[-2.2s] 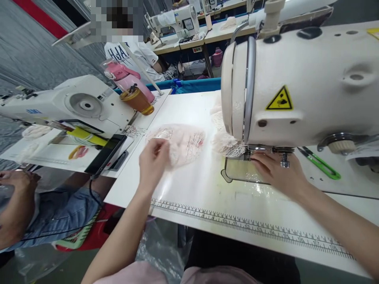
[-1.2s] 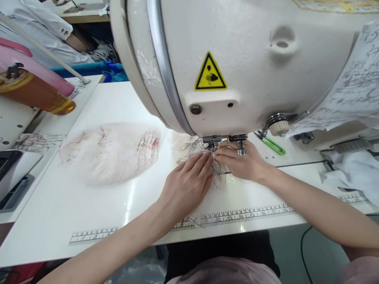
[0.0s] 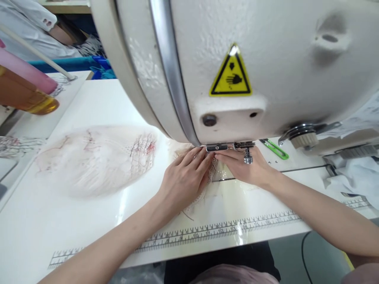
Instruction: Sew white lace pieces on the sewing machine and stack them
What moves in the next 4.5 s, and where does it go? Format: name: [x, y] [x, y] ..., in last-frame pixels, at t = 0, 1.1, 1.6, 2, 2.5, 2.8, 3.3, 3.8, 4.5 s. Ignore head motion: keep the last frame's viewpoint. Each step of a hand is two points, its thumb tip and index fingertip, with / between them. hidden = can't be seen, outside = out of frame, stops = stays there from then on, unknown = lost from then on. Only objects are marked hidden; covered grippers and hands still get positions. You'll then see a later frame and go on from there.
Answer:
white lace piece: [203, 186] [201, 166] [201, 170] [201, 171] [203, 171] [204, 170] [203, 169] [199, 168] [202, 165]
left hand: [209, 168]/[215, 152] [195, 165]/[199, 174] [199, 170]/[215, 158] [197, 171]/[213, 157] [200, 171]/[213, 156] [201, 169]/[214, 155] [199, 174]/[212, 161] [192, 169]/[209, 159] [197, 173]/[207, 156]
right hand: [224, 157]/[217, 157] [223, 165]/[218, 165] [222, 165]/[212, 172] [220, 168]/[209, 171] [223, 164]/[214, 167] [223, 162]/[216, 165] [221, 164]/[213, 166] [218, 164]/[208, 166] [221, 163]/[211, 166]

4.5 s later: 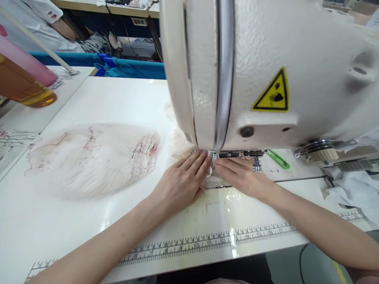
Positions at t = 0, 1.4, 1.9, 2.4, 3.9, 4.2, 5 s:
white lace piece: [206, 170] [207, 169] [203, 167] [202, 165] [203, 163] [203, 162] [193, 155]
left hand: [201, 178]/[211, 161] [204, 171]/[209, 169] [202, 175]/[204, 173] [209, 185]/[212, 175] [211, 181]/[215, 160] [210, 180]/[215, 160] [209, 177]/[216, 170]

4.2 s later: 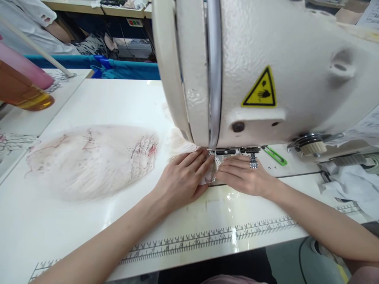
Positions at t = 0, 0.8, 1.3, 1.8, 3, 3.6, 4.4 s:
white lace piece: [201, 161] [190, 154] [186, 150] [187, 149] [187, 146] [185, 146] [184, 144]
left hand: [209, 178]/[213, 159] [208, 175]/[215, 168] [206, 171]/[207, 167] [205, 169]/[208, 162] [207, 169]/[214, 158] [207, 170]/[212, 158] [208, 167]/[210, 156]
right hand: [225, 172]/[220, 176] [224, 169]/[219, 171] [219, 171]/[210, 172] [222, 168]/[209, 168] [224, 157]/[216, 154] [219, 169]/[214, 159] [217, 172]/[213, 156]

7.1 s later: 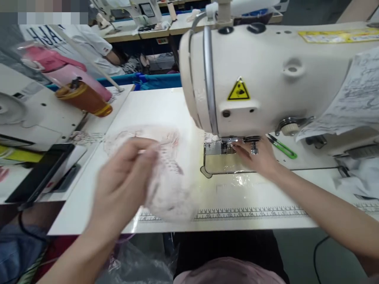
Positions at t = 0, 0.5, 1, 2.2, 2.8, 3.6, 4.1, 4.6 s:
white lace piece: [169, 180] [219, 177] [214, 177] [216, 171] [211, 159] [214, 154] stops
left hand: [151, 154]/[162, 147] [228, 177]/[227, 156] [230, 174]/[226, 150] [231, 171]/[225, 149] [208, 194]/[214, 189] [219, 169]/[219, 173] [219, 173]/[222, 168] [220, 172]/[224, 166]
right hand: [235, 146]/[233, 144] [239, 153]/[224, 153] [233, 153]/[222, 149] [241, 152]/[230, 152] [239, 170]/[231, 170] [231, 171]/[230, 168] [231, 169]/[227, 169] [230, 165]/[228, 168]

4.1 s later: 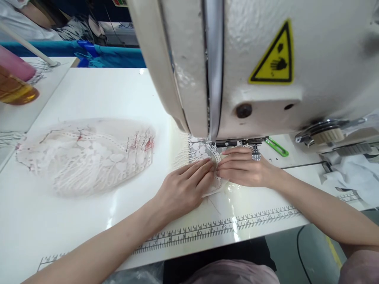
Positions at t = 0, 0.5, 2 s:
white lace piece: [200, 159] [201, 158] [195, 151]
left hand: [211, 182]/[214, 175] [212, 181]/[216, 172] [204, 170]/[208, 168]
right hand: [225, 175]/[220, 176] [224, 171]/[221, 174] [221, 167]/[211, 168]

